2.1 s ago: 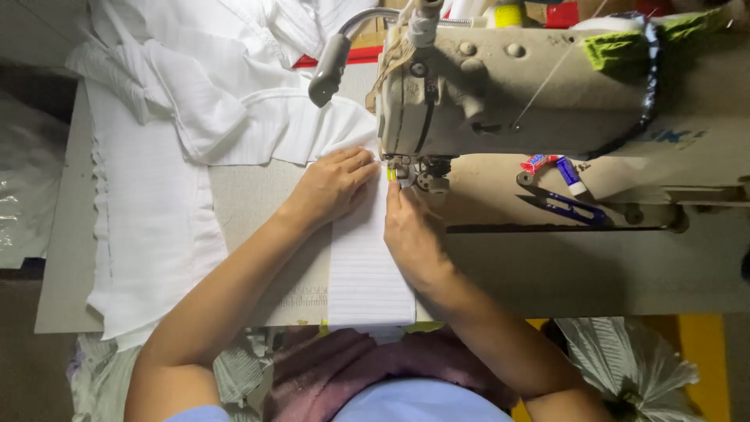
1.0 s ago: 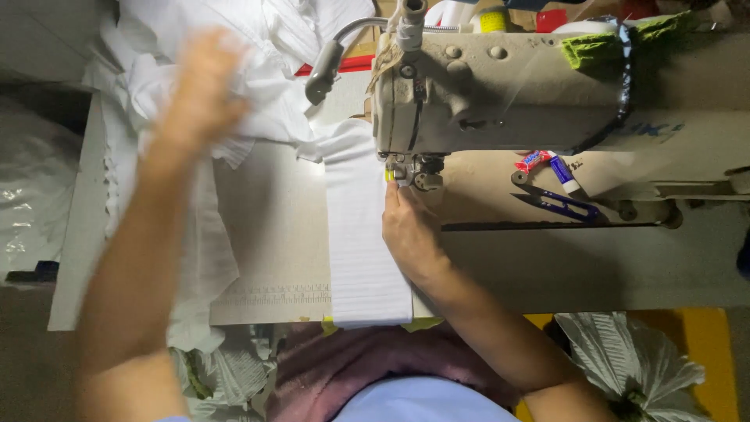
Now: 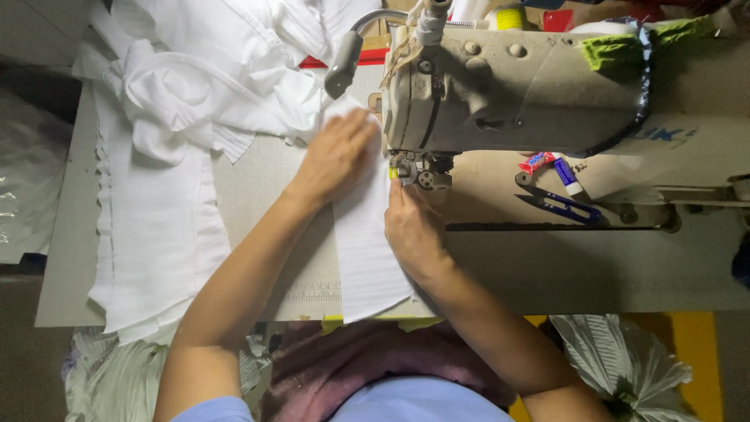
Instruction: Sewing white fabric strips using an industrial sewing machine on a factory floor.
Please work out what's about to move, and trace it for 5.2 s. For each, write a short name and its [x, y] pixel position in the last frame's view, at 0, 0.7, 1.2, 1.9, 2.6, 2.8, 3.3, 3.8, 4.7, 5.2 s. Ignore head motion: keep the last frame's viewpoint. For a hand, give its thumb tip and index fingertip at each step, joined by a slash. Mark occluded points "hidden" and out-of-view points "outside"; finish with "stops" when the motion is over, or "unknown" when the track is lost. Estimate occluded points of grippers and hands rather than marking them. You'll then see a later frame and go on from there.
white fabric strip: [363, 205] [353, 134] [353, 132] [334, 111] stops
white fabric strip: [156, 220] [156, 220] [156, 220] [156, 220] [171, 214] [170, 211] [218, 227] [356, 266] [368, 284] [370, 279]
left hand: [364, 150]/[376, 125] [375, 167]/[373, 162] [384, 195]/[385, 189] [288, 177]/[285, 172] [185, 249]/[170, 253] [181, 248]/[170, 251] [250, 282]/[255, 275] [358, 270]/[383, 238] [389, 250]/[402, 224] [386, 215]/[386, 209]
right hand: [393, 202]/[396, 183] [397, 200]/[397, 179] [395, 194]/[394, 181] [403, 218]/[401, 207] [328, 286]/[326, 279] [317, 291]/[316, 283] [265, 278]/[259, 279] [373, 367]/[389, 363] [392, 316]/[389, 289] [398, 264]/[414, 234]

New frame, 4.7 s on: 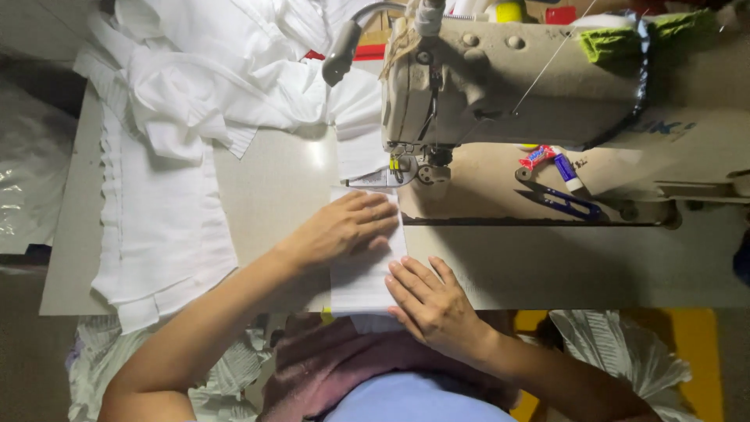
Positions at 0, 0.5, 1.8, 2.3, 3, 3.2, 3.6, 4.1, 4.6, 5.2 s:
white fabric strip: [334, 103] [334, 103] [334, 103] [334, 103] [334, 103] [320, 95] [227, 56] [253, 102] stops
white fabric strip: [366, 275] [369, 271] [370, 260] [371, 253] [368, 232] [366, 229] [366, 220] [367, 222] [363, 217] [360, 195]
left hand: [387, 242]/[400, 216] [385, 208]/[385, 203] [379, 185]/[377, 180] [383, 172]/[387, 158] [357, 145]/[372, 137] [328, 113]/[332, 113] [155, 19]/[159, 4] [374, 156]/[385, 129] [382, 162]/[388, 131] [360, 135]/[358, 104]
right hand: [390, 307]/[387, 281] [396, 256]/[412, 226] [397, 204]/[394, 182] [400, 196]/[398, 177] stops

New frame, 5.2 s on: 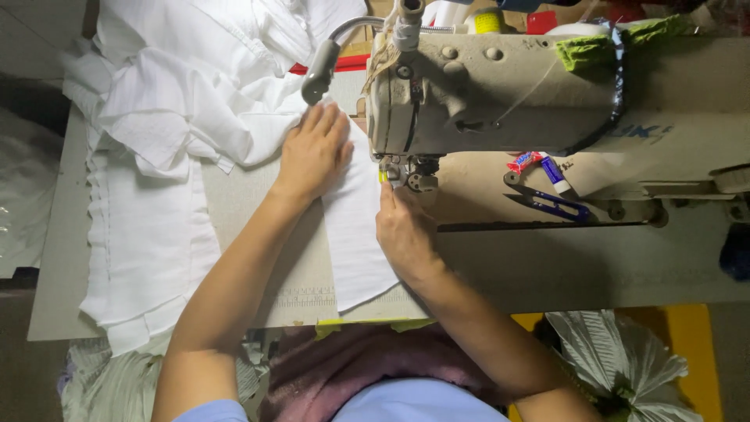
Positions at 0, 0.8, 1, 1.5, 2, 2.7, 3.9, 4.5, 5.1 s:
white fabric strip: [352, 205] [346, 161] [345, 143] [324, 117] stops
white fabric strip: [150, 232] [150, 232] [150, 232] [150, 232] [152, 236] [234, 263] [368, 293] [358, 282] [361, 283]
left hand: [350, 145]/[346, 115] [364, 158]/[364, 131] [371, 165]/[370, 136] [181, 281]/[161, 265] [184, 281]/[172, 282] [231, 227]/[225, 217] [374, 274]/[398, 256] [372, 222]/[369, 223] [374, 224]/[373, 224]
right hand: [386, 206]/[386, 186] [388, 204]/[386, 186] [386, 202]/[386, 182] [392, 205]/[388, 192] [271, 295]/[269, 279] [287, 293]/[289, 309] [417, 411]/[409, 407] unknown

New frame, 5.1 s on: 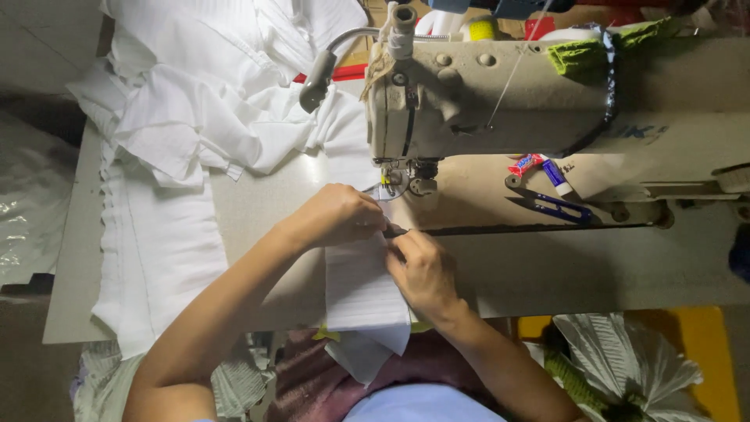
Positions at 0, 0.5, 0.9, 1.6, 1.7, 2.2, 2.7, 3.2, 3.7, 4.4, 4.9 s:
white fabric strip: [328, 123] [328, 123] [328, 123] [328, 123] [328, 123] [297, 127] [243, 103] [243, 103] [243, 103] hidden hidden
white fabric strip: [363, 287] [367, 285] [366, 276] [364, 266] [365, 267] [362, 257] [361, 240] [360, 239] [359, 219] [353, 182] [344, 152]
left hand: [376, 229]/[376, 230] [377, 222]/[380, 222] [371, 196]/[378, 192] [368, 188]/[372, 180] [362, 183]/[370, 174] [277, 106]/[283, 116] [351, 152]/[363, 135] [374, 170]/[376, 150] [360, 160]/[357, 132] [360, 162]/[364, 140] [340, 248]/[336, 228]
right hand: [389, 256]/[393, 252] [395, 248]/[392, 238] [392, 217]/[388, 196] [388, 214]/[386, 189] stops

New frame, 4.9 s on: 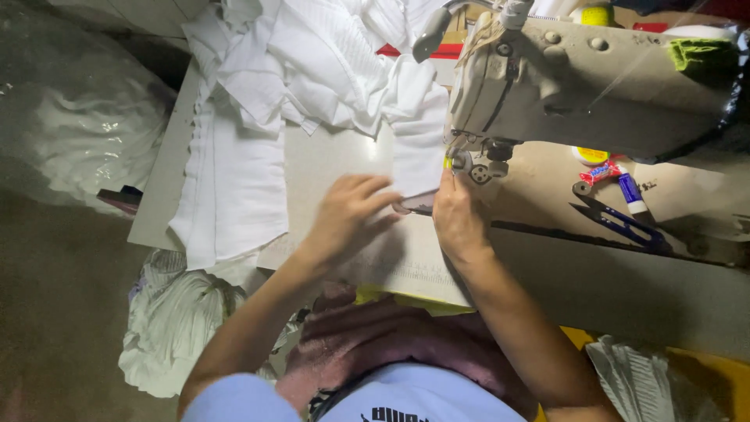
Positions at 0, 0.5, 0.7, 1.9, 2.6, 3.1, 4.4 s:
white fabric strip: [416, 123] [420, 103] stops
white fabric strip: [244, 182] [245, 176] [263, 203] [417, 229] [343, 200] [353, 182] [326, 177]
white sewing thread: [621, 76] [621, 76] [621, 76] [621, 76] [608, 73] [592, 67] [605, 70]
left hand: [393, 213]/[395, 193] [245, 221]/[236, 221] [287, 260]/[278, 258] [417, 172]/[420, 153] [487, 165]/[482, 160] [378, 209]/[359, 174] [433, 171]/[447, 195]
right hand: [446, 188]/[449, 169] [417, 208]/[413, 199] [324, 223]/[317, 228] [422, 282]/[429, 257] [464, 272]/[467, 264] stops

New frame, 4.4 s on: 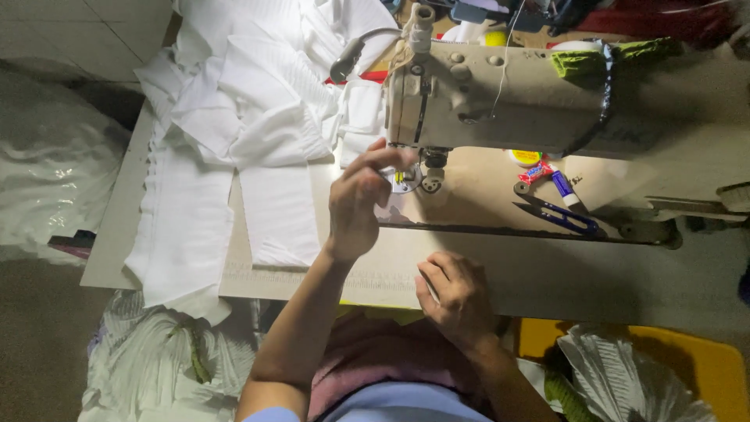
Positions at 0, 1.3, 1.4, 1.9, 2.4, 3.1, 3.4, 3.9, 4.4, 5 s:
blue thread snips: [560, 218] [560, 218] [560, 218] [560, 218] [551, 216] [492, 276] [465, 264] [455, 256] [522, 238] [556, 243]
white sewing thread: [500, 84] [449, 328] [446, 332] [417, 317] [407, 270] [415, 234] [424, 237] [419, 235] [347, 187] [395, 170]
left hand: [364, 182]/[384, 204] [449, 334]/[445, 318] [446, 324]/[442, 315] [415, 299]/[417, 295] [406, 265]/[397, 264] [409, 239]/[402, 243] [420, 242]/[403, 246] [408, 231]/[399, 244] [330, 195]/[331, 198] [387, 175]/[386, 173]
right hand: [419, 276]/[420, 266] [586, 347]/[575, 346] [622, 334]/[613, 330] [665, 264]/[675, 249] [551, 232]/[555, 202] [485, 291]/[478, 249] [454, 274]/[464, 247] [442, 262]/[454, 245] [512, 250]/[522, 228] [422, 177]/[433, 168]

